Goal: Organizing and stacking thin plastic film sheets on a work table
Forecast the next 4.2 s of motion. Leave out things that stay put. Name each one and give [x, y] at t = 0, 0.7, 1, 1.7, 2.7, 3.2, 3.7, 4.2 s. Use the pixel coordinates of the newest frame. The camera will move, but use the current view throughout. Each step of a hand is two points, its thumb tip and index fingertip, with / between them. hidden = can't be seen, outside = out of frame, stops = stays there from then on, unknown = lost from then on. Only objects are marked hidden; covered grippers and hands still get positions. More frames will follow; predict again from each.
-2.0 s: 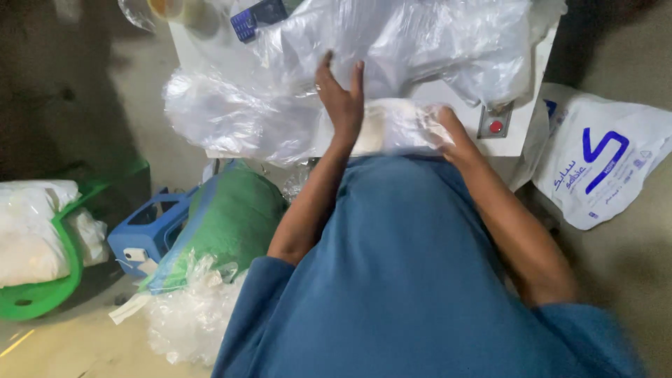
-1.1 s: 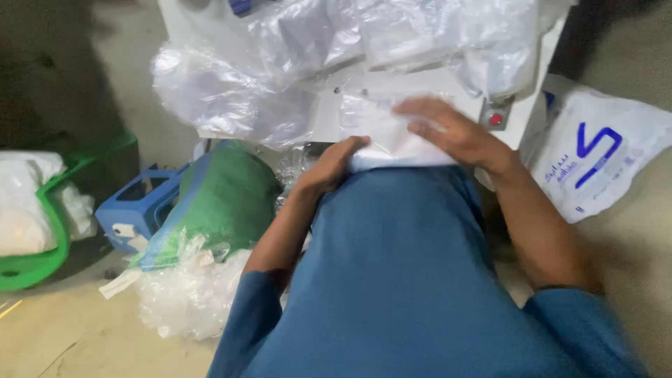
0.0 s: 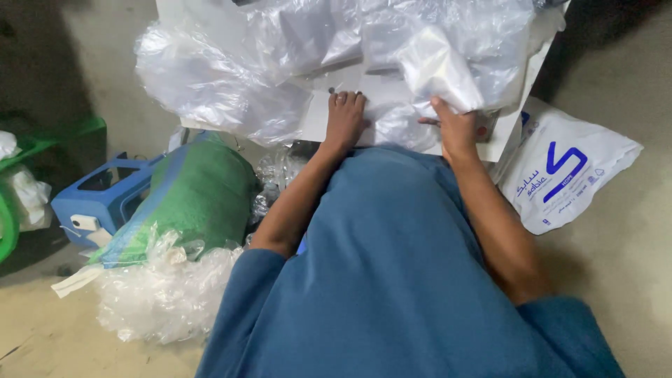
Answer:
folded white plastic film packet: [420, 94] [384, 116] [402, 111] [393, 104] [389, 91] [420, 97] [389, 138] [431, 126]
thin clear plastic bag: hidden hidden hidden [285, 108] [267, 134] [309, 127] [352, 135] [399, 117]
left hand: [372, 127]/[364, 96] [367, 129]/[374, 102] [368, 123]/[376, 96] [298, 104]/[293, 105] [292, 105]/[288, 111] [320, 110]/[316, 119] [379, 110]/[375, 113] [428, 110]/[423, 107]
right hand: [429, 95]/[445, 82] [399, 125]/[408, 107] [397, 101]/[433, 95] [412, 114]/[419, 110] [406, 102]/[414, 96] [431, 108]/[443, 106] [444, 119]/[458, 112] [448, 131]/[451, 128]

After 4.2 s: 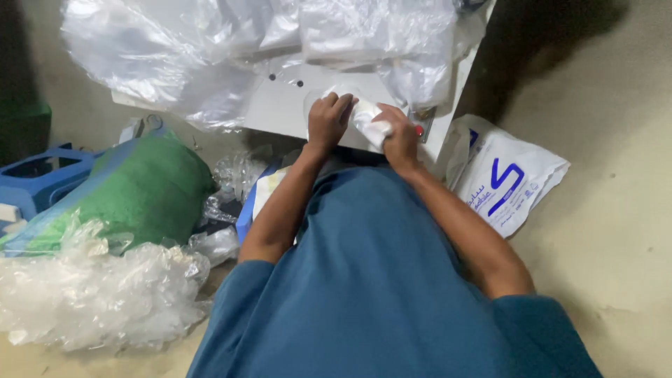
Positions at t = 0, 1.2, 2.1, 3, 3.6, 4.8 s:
folded white plastic film packet: [362, 118] [319, 84] [349, 42] [330, 81] [382, 15] hidden
thick rectangular pack of film sheets: [362, 26] [362, 26] [362, 26] [362, 30] [481, 47] outside
left hand: [358, 99]/[352, 96] [338, 101]/[336, 88] [343, 42]/outside [310, 104]/[297, 94] [369, 25]/outside [368, 21]/outside
right hand: [378, 124]/[382, 121] [364, 73]/[362, 83] [353, 39]/[365, 31] [381, 16]/[398, 13] [509, 60]/[514, 49] outside

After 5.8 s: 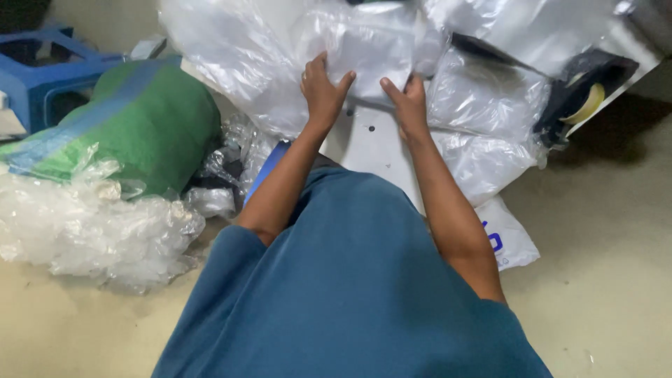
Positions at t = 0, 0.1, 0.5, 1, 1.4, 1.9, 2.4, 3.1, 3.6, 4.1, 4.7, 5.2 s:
stack of translucent film sheets: [546, 29] [546, 29] [546, 29] [546, 29] [546, 29] [532, 8] [653, 118] [422, 264] [413, 202] [416, 161] [432, 167] [446, 175]
stack of clear film sheets: [472, 16] [472, 16] [472, 16] [472, 16] [472, 16] [443, 41] [410, 70] [383, 179] stops
left hand: [356, 74]/[323, 55] [355, 80]/[331, 61] [338, 70]/[313, 55] [330, 6]/outside outside unknown
right hand: [382, 77]/[400, 68] [380, 77]/[395, 72] [370, 77]/[386, 72] [460, 90]/[480, 85] [586, 50]/[564, 52] [549, 22]/[550, 24] [632, 149]/[659, 133] [457, 269]/[459, 255] [462, 208]/[422, 192] [417, 180]/[419, 164] [416, 180]/[431, 161] [425, 189]/[439, 172]

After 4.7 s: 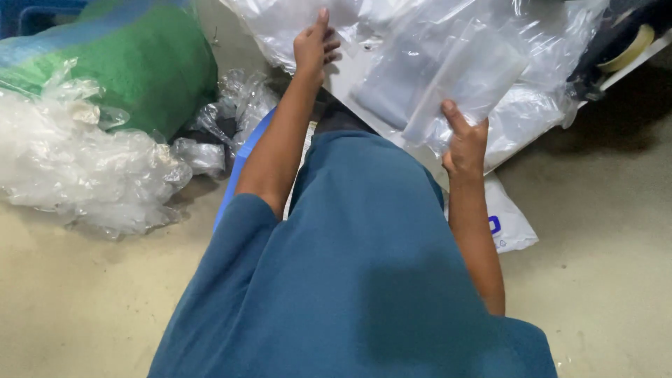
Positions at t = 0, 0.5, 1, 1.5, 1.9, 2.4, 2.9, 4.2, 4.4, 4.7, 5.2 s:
stack of translucent film sheets: [467, 84] [491, 86] [577, 84] [496, 85] [509, 96] [539, 105] [476, 113] [443, 129] [443, 129] [448, 139] [441, 147]
stack of clear film sheets: [399, 76] [399, 76] [399, 76] [399, 76] [399, 76] [399, 76] hidden [466, 37] [461, 62] hidden hidden
thin clear plastic bag: hidden outside outside outside [460, 26] [480, 58] [484, 45] hidden hidden hidden hidden
left hand: [325, 12]/[328, 29] outside outside [438, 64]/[427, 55] [430, 16]/[429, 39] [480, 85]/[471, 96] [463, 73]/[459, 77] [433, 62]/[405, 43] [438, 87]/[430, 75] [416, 127]/[394, 142] [421, 120]/[402, 91]
right hand: [445, 101]/[462, 86] [457, 106]/[473, 92] [504, 93]/[535, 90] [456, 108]/[482, 90] [466, 103]/[488, 92] [496, 119]/[520, 103] [457, 133]/[481, 115] [458, 73]/[470, 73] [472, 75]/[477, 66] [452, 140]/[463, 113] [461, 108]/[448, 109]

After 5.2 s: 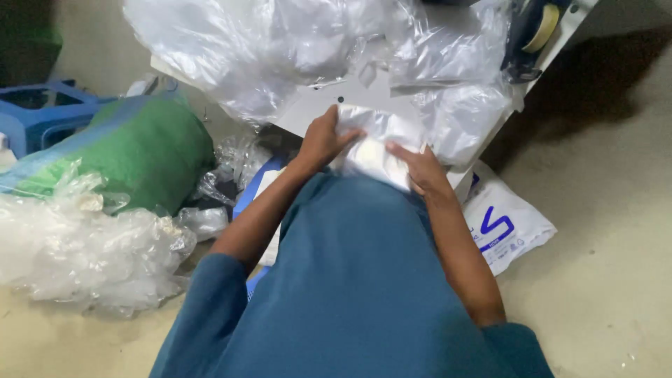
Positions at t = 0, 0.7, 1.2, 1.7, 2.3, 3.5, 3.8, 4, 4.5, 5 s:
stack of translucent film sheets: [380, 145] [421, 110] [353, 94] [349, 90] [374, 89] [391, 93] [376, 105] [336, 111] [386, 129] [373, 106]
thin clear plastic bag: hidden hidden hidden hidden [254, 64] [263, 73] [295, 76] [290, 95] [328, 111] hidden
left hand: [361, 126]/[339, 106] [351, 123]/[352, 117] [339, 115]/[338, 89] [336, 113]/[340, 88] [256, 74]/[251, 79] [268, 74]/[267, 75] [280, 65]/[280, 69] [318, 87]/[315, 89] [376, 85]/[372, 91] [406, 109]/[400, 106]
right hand: [396, 106]/[394, 111] [432, 106]/[451, 97] [372, 103]/[380, 82] [346, 103]/[369, 95] [388, 102]/[396, 93] [418, 108]/[418, 106] [417, 107]/[417, 106] [406, 96]/[406, 96] [401, 130]/[401, 132] [395, 115]/[393, 111]

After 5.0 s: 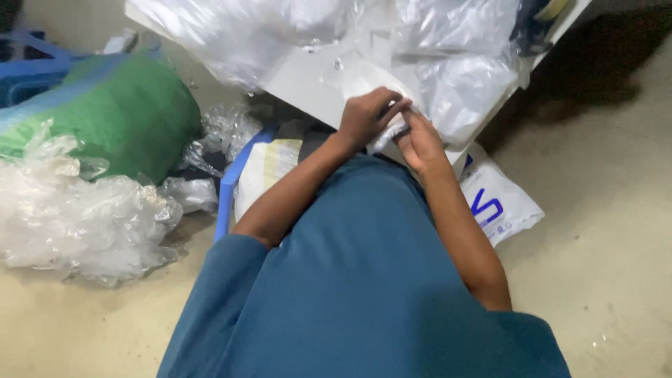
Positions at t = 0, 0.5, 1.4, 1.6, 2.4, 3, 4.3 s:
folded stack of translucent film sheets: [315, 19] [315, 19] outside outside [370, 97] [393, 95] [401, 100]
stack of translucent film sheets: [376, 97] [469, 38] [468, 23] stops
left hand: [410, 101]/[404, 98] [346, 14]/[348, 8] outside outside [320, 74]/[323, 34] [300, 11]/[300, 25] [259, 49]/[256, 58]
right hand: [397, 107]/[396, 102] [507, 36]/[510, 19] outside outside [347, 112]/[365, 89] [390, 97]/[406, 83] [385, 115]/[392, 97]

